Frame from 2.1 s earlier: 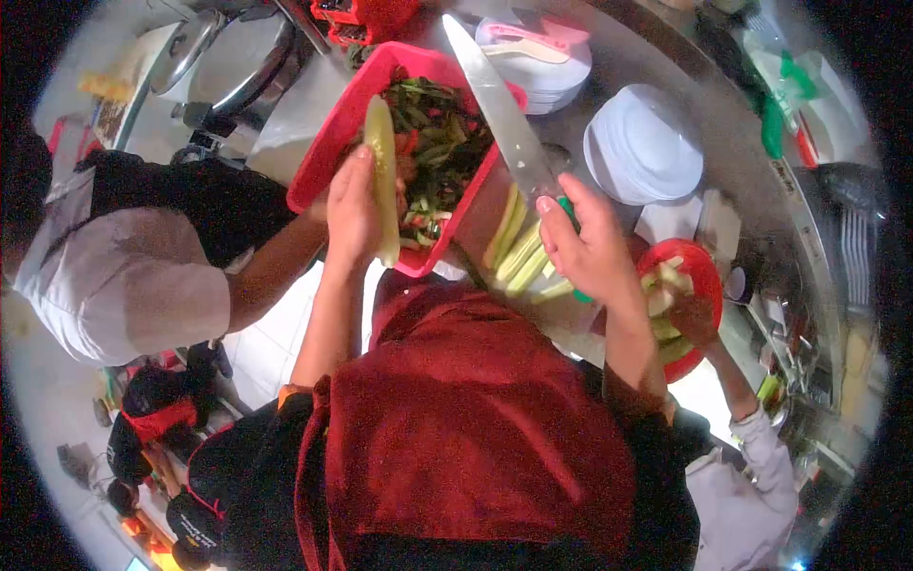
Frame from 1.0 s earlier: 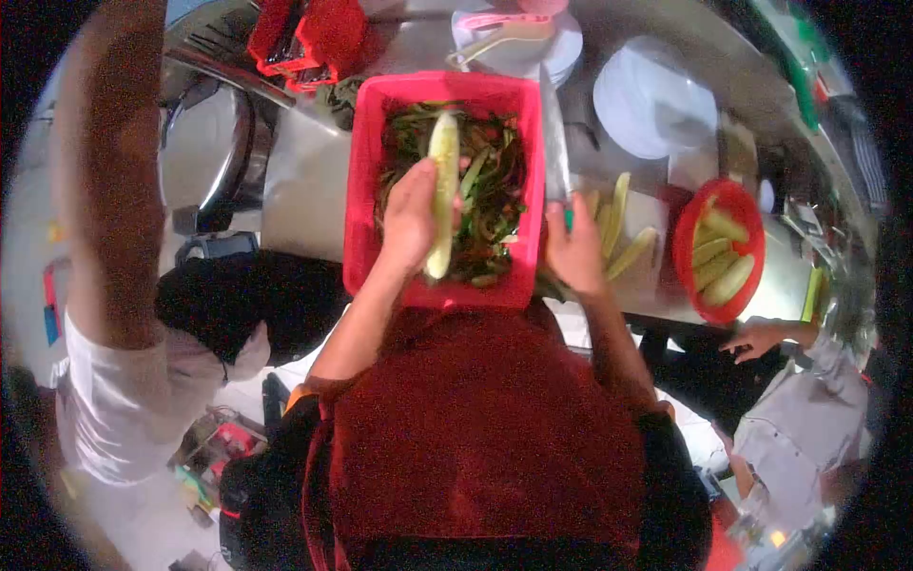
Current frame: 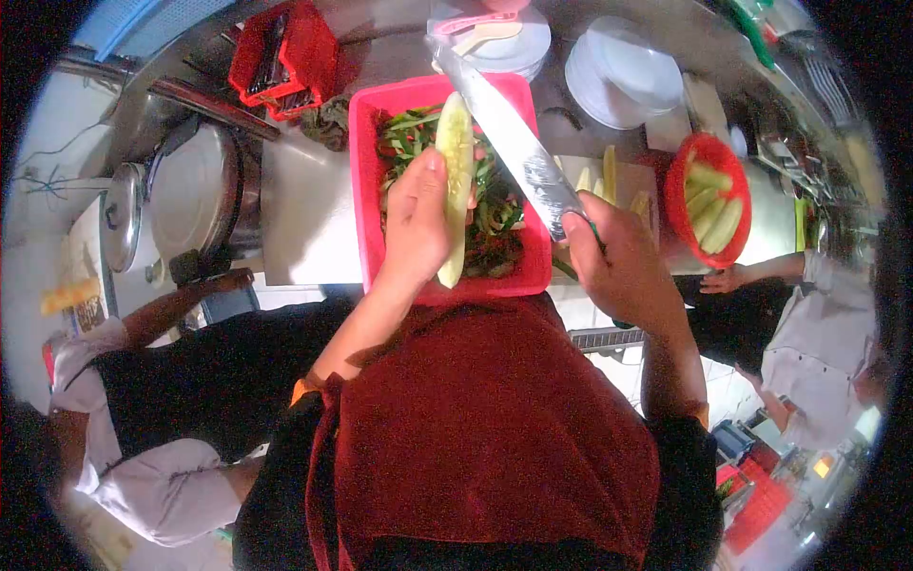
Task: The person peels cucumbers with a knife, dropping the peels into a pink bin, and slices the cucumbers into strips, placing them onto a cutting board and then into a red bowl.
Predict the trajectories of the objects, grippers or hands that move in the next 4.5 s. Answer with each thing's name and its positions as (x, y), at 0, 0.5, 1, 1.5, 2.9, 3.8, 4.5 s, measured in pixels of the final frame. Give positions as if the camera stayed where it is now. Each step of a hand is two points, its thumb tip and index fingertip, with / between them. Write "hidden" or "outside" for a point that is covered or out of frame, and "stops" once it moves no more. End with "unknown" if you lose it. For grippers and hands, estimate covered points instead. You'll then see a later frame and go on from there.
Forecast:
green-handled knife: (528, 161) (507, 187) (484, 231) (491, 224) (522, 142) (523, 167) (523, 180)
peeled cucumber strip: (456, 188) (446, 183) (412, 153) (410, 130) (483, 242) (461, 191) (457, 190)
left hand: (434, 151)/(475, 152) (419, 145)/(455, 164) (376, 120)/(416, 119) (385, 120)/(430, 126) (413, 185)/(505, 211) (440, 173)/(483, 165) (435, 170)/(474, 165)
right hand: (570, 216)/(569, 218) (541, 240)/(540, 244) (519, 274)/(524, 272) (528, 269)/(533, 266) (511, 177)/(507, 156) (551, 215)/(542, 213) (560, 234)/(553, 234)

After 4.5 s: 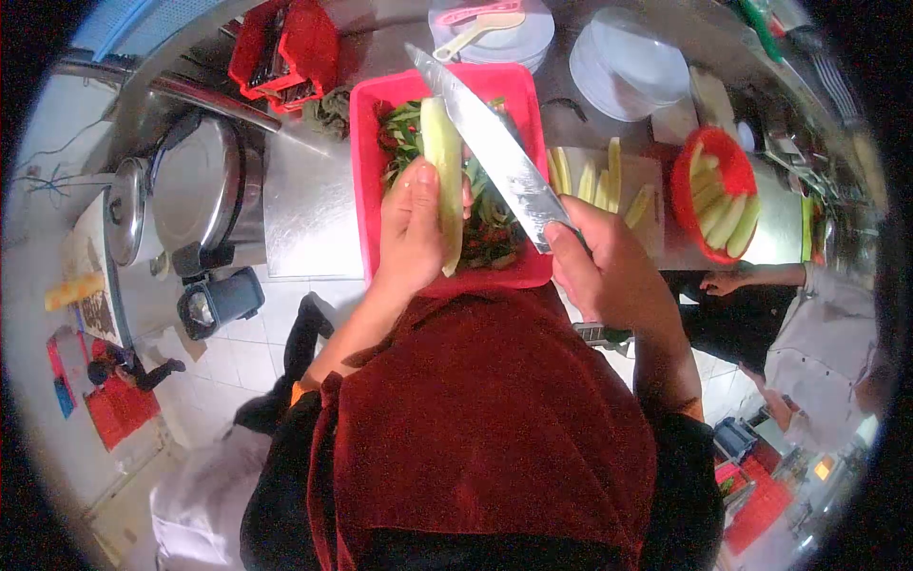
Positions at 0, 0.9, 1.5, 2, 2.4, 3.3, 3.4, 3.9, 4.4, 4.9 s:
green-handled knife: (514, 171) (469, 221) (465, 220) (459, 217) (474, 227) (506, 184) (491, 181) (477, 186) (496, 197) (515, 175)
peeled cucumber strip: (447, 183) (399, 162) (385, 129) (389, 127) (411, 145) (436, 200) (441, 193) (451, 203) (467, 212) (481, 184)
left hand: (422, 163)/(465, 156) (363, 119)/(403, 106) (360, 117)/(411, 116) (367, 125)/(414, 113) (392, 136)/(431, 131) (436, 189)/(432, 184) (446, 191)/(439, 185) (449, 177)/(451, 154) (432, 140)/(431, 141) (443, 168)/(450, 162)
right hand: (551, 228)/(545, 227) (504, 261)/(503, 252) (494, 263)/(500, 256) (484, 251)/(482, 244) (495, 250)/(495, 270) (493, 219)/(501, 210) (469, 217)/(483, 200) (463, 229)/(470, 206) (484, 238)/(490, 220) (492, 216)/(500, 197)

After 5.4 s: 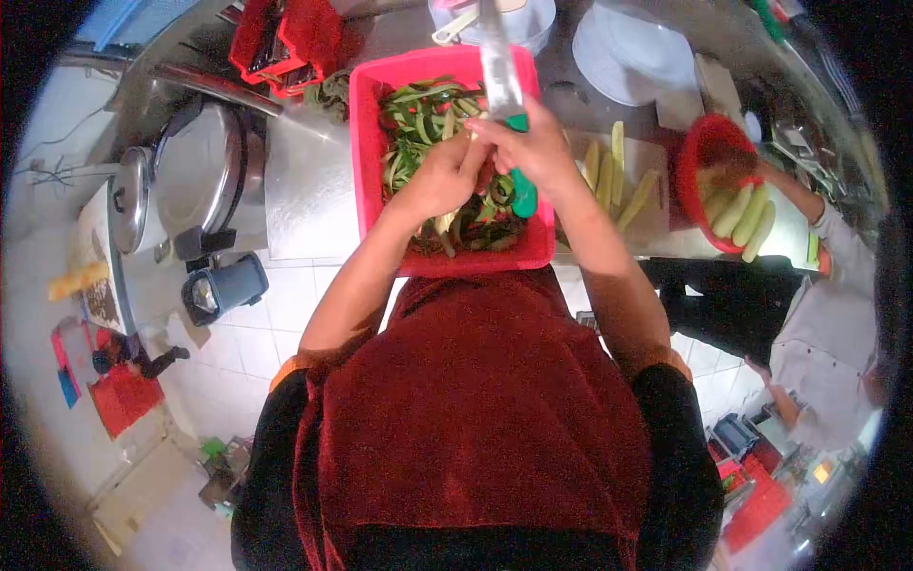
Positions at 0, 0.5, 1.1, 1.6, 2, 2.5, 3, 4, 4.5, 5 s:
green-handled knife: (504, 93) (581, 83) (570, 102) (600, 112) (612, 127) (622, 148) (587, 179) (536, 194) (589, 244) (626, 249)
peeled cucumber strip: (454, 200) (510, 109) (530, 128) (512, 138) (528, 129) (539, 121) (513, 135) (393, 146) (688, 150) (698, 161)
left hand: (484, 136)/(489, 161) (420, 205)/(417, 204) (518, 125)/(515, 115) (430, 181)/(430, 174) (431, 163)/(430, 159) (457, 170)/(454, 158) (399, 104)/(412, 103) (401, 149)/(409, 125) (736, 179)/(735, 162) (572, 88)/(562, 75)
right hand: (479, 121)/(492, 105) (543, 81)/(555, 77) (540, 103)/(545, 98) (567, 110)/(565, 105) (602, 104)/(585, 100) (630, 125)/(611, 114) (600, 144)/(579, 133) (555, 234)/(558, 222) (595, 263)/(589, 239) (643, 272)/(642, 259)

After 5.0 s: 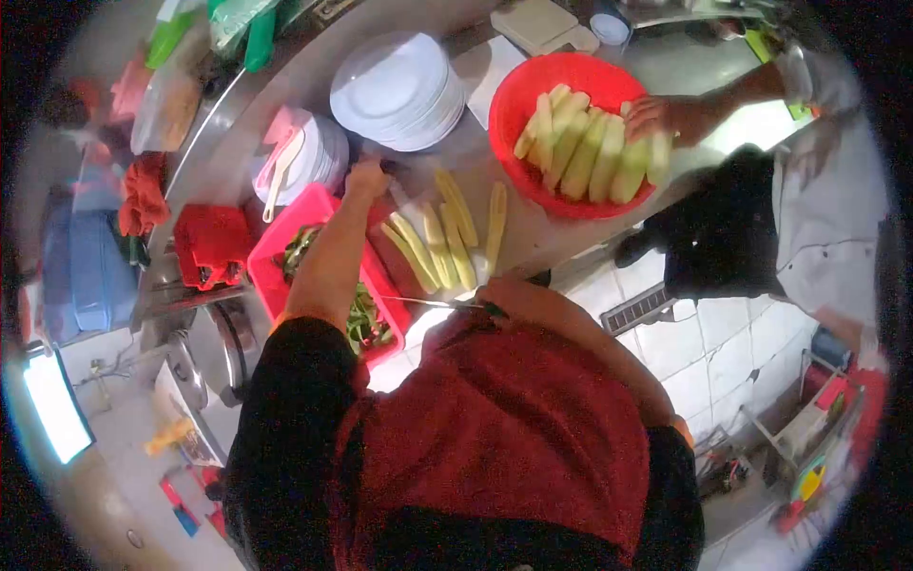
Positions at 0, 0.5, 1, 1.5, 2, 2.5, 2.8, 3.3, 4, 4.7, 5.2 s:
green-handled knife: (456, 304) (436, 290) (319, 294) (367, 304) (551, 267) (450, 241) (290, 295) (238, 326) (240, 335) (249, 346) (257, 358)
peeled cucumber strip: (407, 257) (407, 257) (407, 257) (407, 257) (404, 241) (337, 264) (272, 326) (234, 358) (227, 357) stops
left hand: (385, 166)/(376, 159) (289, 262)/(285, 260) (226, 301)/(233, 308) (243, 293)/(252, 287) (427, 245)/(439, 245) (312, 253)/(335, 244) (256, 324)/(270, 302) (233, 358)/(236, 338) (229, 358)/(228, 338) (221, 365)/(223, 343) (218, 359)/(220, 340)
right hand: (493, 313)/(488, 301) (484, 310)/(478, 290) (380, 319)/(351, 305) (421, 314)/(399, 300) (565, 297)/(570, 280) (488, 274)/(496, 268) (324, 315)/(339, 318) (258, 353)/(264, 339) (260, 371)/(268, 365) (269, 382)/(277, 370) (272, 388)/(284, 383)

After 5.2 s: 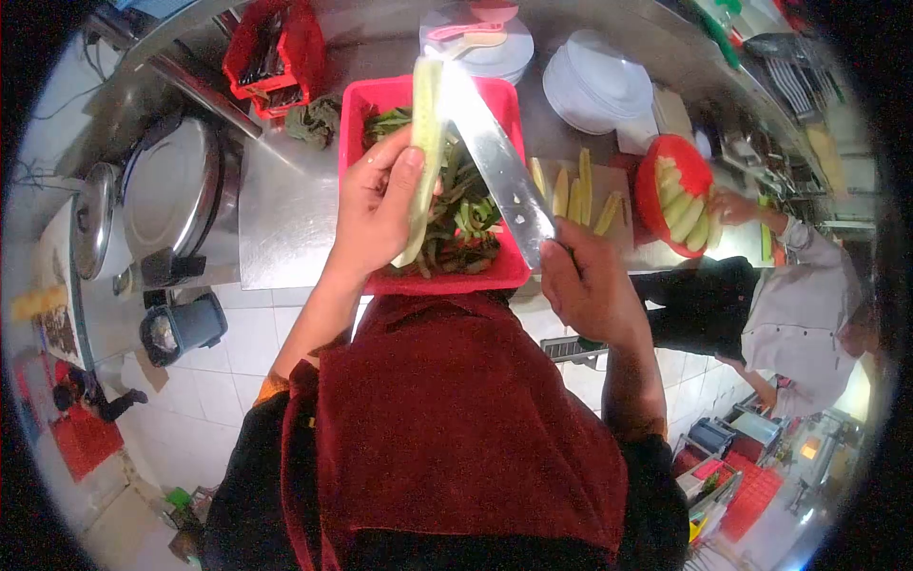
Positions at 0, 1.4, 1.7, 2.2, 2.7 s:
green-handled knife: (514, 193) (468, 219) (463, 215) (472, 211) (496, 182)
peeled cucumber strip: (424, 160) (402, 116) (401, 106) (412, 127) (415, 167)
left hand: (416, 149)/(433, 126) (380, 91)/(412, 91) (386, 95)/(418, 92) (397, 116)/(424, 110) (406, 156)/(430, 138)
right hand: (543, 244)/(543, 247) (498, 267)/(504, 260) (485, 257)/(490, 250) (494, 255)/(493, 256) (494, 185)/(482, 175)

